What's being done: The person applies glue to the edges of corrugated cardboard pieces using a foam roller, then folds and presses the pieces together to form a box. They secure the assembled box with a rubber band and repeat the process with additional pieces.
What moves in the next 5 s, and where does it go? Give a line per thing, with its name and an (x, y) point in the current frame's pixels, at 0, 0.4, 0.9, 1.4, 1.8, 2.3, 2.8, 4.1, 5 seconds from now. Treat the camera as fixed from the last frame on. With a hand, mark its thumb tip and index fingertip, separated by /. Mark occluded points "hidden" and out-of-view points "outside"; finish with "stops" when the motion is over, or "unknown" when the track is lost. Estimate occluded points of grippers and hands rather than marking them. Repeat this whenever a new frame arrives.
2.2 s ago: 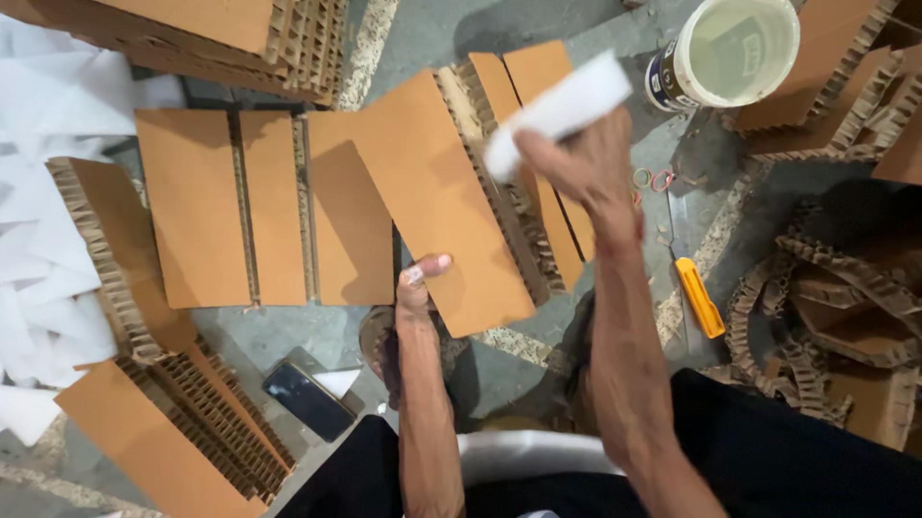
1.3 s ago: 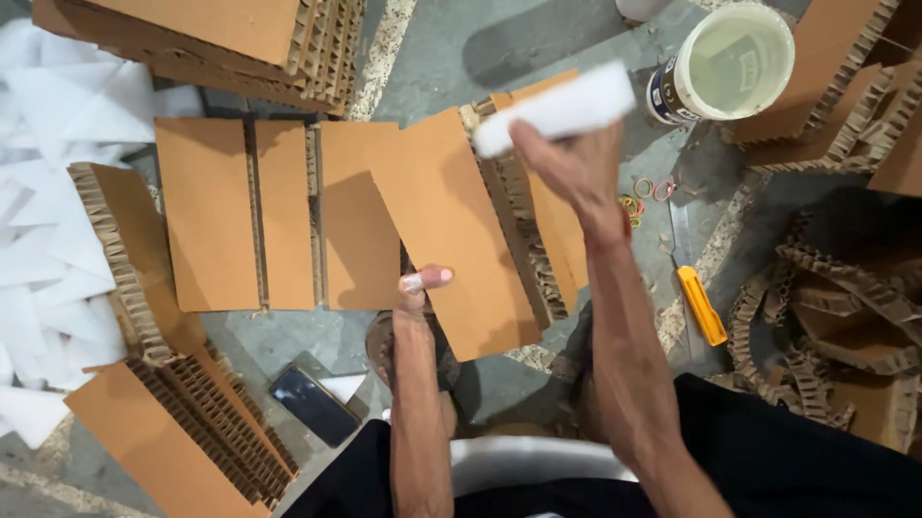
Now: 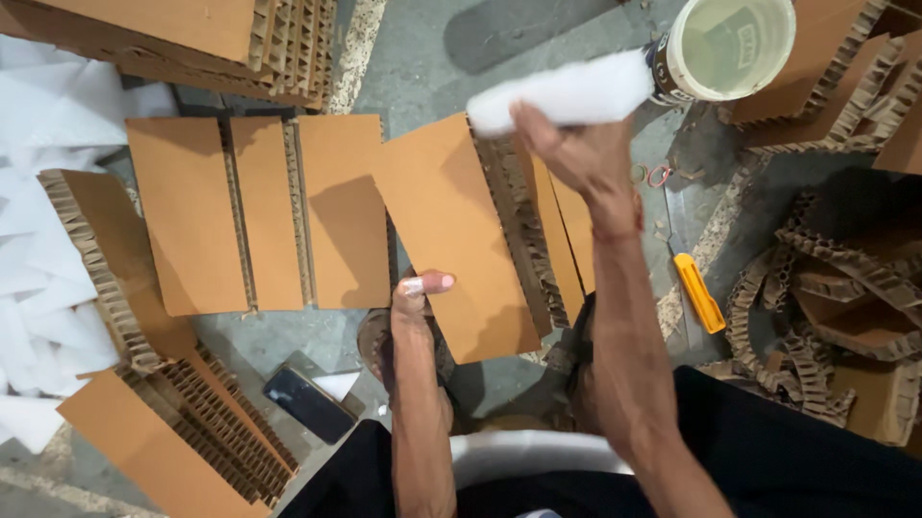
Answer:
white foam strip: (562, 94) (576, 199) (580, 199) (566, 167) (613, 297) (881, 86) (754, 43) (827, 98) (870, 103)
three-panel grooved cardboard piece: (490, 233) (507, 215) (509, 210) (501, 213) (493, 207) (486, 187) (495, 173) (492, 174) (516, 187)
left hand: (442, 286)/(458, 272) (443, 290)/(457, 273) (440, 285)/(453, 270) (435, 277)/(453, 241) (427, 259)/(442, 240) (420, 235)/(414, 212) (427, 216)/(407, 192) (408, 213)/(396, 213) (482, 144)/(462, 113)
right hand: (518, 116)/(524, 105) (545, 228)/(555, 198) (543, 236)/(550, 211) (527, 184)/(537, 170) (598, 328)/(581, 289) (809, 83)/(849, 68) (760, 54)/(790, 38) (842, 104)/(795, 106) (869, 101)/(838, 100)

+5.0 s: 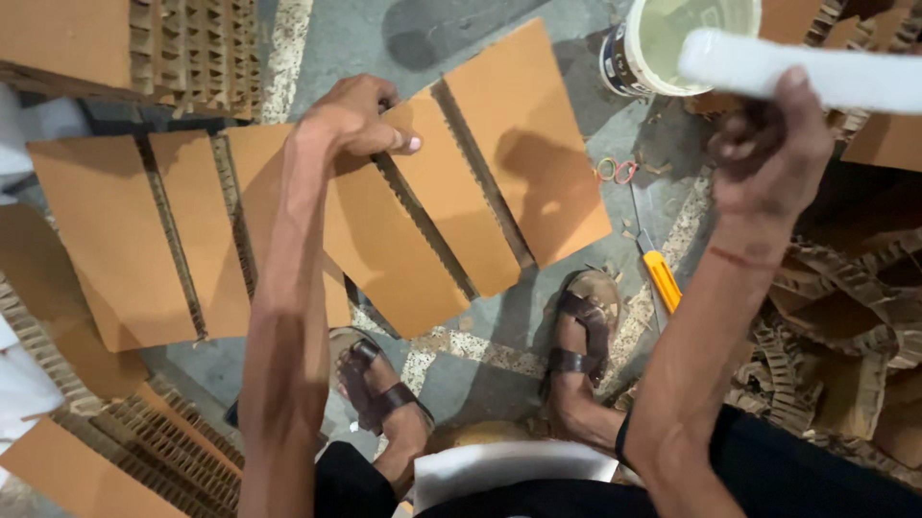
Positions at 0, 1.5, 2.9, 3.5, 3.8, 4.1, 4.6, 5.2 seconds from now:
white foam strip: (800, 72) (534, 228) (506, 230) (510, 236) (537, 248) (521, 259) (510, 247) (508, 215)
three-panel grooved cardboard piece: (454, 187) (437, 202) (433, 222) (432, 226) stops
left hand: (408, 146)/(387, 113) (393, 200)/(378, 144) (389, 227)/(414, 162) (389, 232)/(413, 172) stops
right hand: (796, 72)/(769, 70) (489, 217)/(491, 195) (471, 209)/(473, 176) (477, 213)/(477, 193) (491, 231)/(494, 216) (475, 238)/(475, 218) (462, 213)/(468, 195) (469, 199)/(468, 183)

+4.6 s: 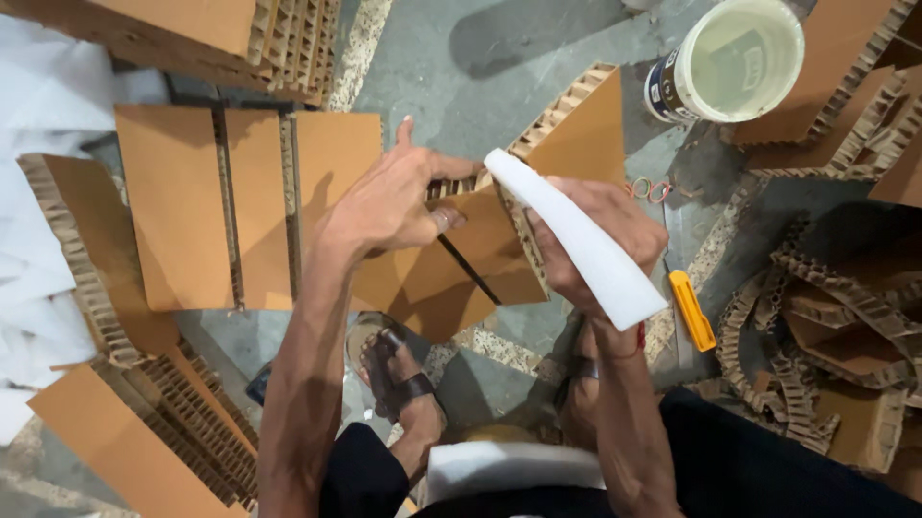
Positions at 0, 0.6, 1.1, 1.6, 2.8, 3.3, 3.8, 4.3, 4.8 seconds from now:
white foam strip: (579, 239) (580, 210) (590, 214) (587, 252) outside (891, 77) (825, 58) (736, 40) (867, 46)
three-panel grooved cardboard piece: (490, 223) (491, 223) (494, 223) (492, 213) (483, 155) stops
left hand: (450, 214)/(477, 166) (450, 214)/(480, 163) (453, 215)/(481, 160) (447, 196)/(476, 147) (497, 234)/(479, 219) (510, 235)/(488, 215) (512, 240)/(482, 219) (506, 240)/(484, 235) (481, 275)/(456, 280)
right hand: (538, 203)/(547, 185) (544, 191)/(547, 176) (552, 182)/(558, 166) (573, 265)/(579, 255) (862, 101)/(898, 73) (834, 84)/(878, 60) (789, 79)/(851, 30) (726, 76)/(743, 77) (835, 49)/(856, 47)

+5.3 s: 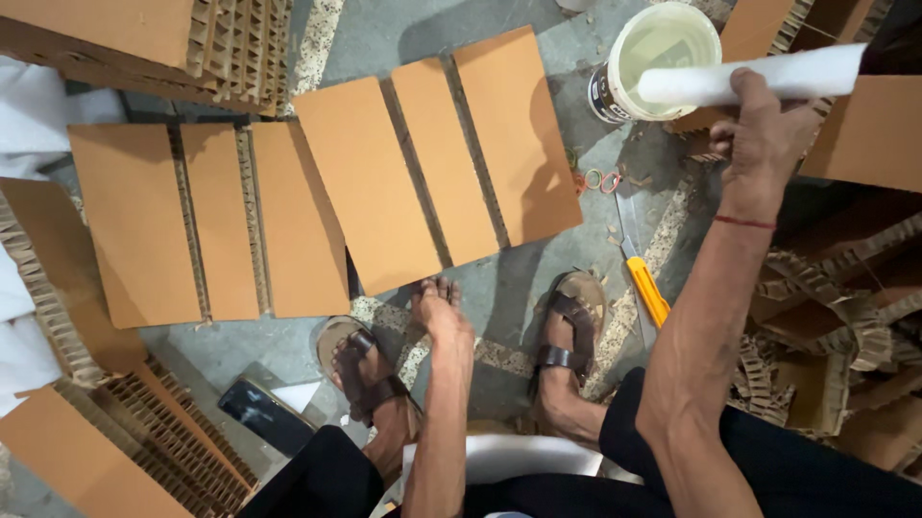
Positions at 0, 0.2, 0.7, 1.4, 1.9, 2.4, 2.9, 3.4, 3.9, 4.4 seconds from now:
white foam strip: (752, 78) (739, 96) (725, 119) (694, 148) (575, 206) (532, 123) (567, 204) (564, 220) (569, 198) (581, 200)
three-panel grooved cardboard piece: (442, 161) (447, 159) (472, 159) (463, 158) (448, 153) (442, 160) (446, 157) stops
left hand: (427, 284)/(420, 278) (442, 279)/(445, 268) (511, 260)/(501, 253) (484, 250)/(504, 225) (477, 238)/(492, 221) stops
right hand: (746, 73)/(751, 79) (737, 88)/(738, 95) (745, 118)/(721, 124) (692, 149)/(683, 161) (537, 219)/(562, 191) (497, 133)/(512, 122) (540, 221)/(547, 201) (533, 246)/(547, 200) (528, 220)/(542, 195) (544, 219)/(565, 190)

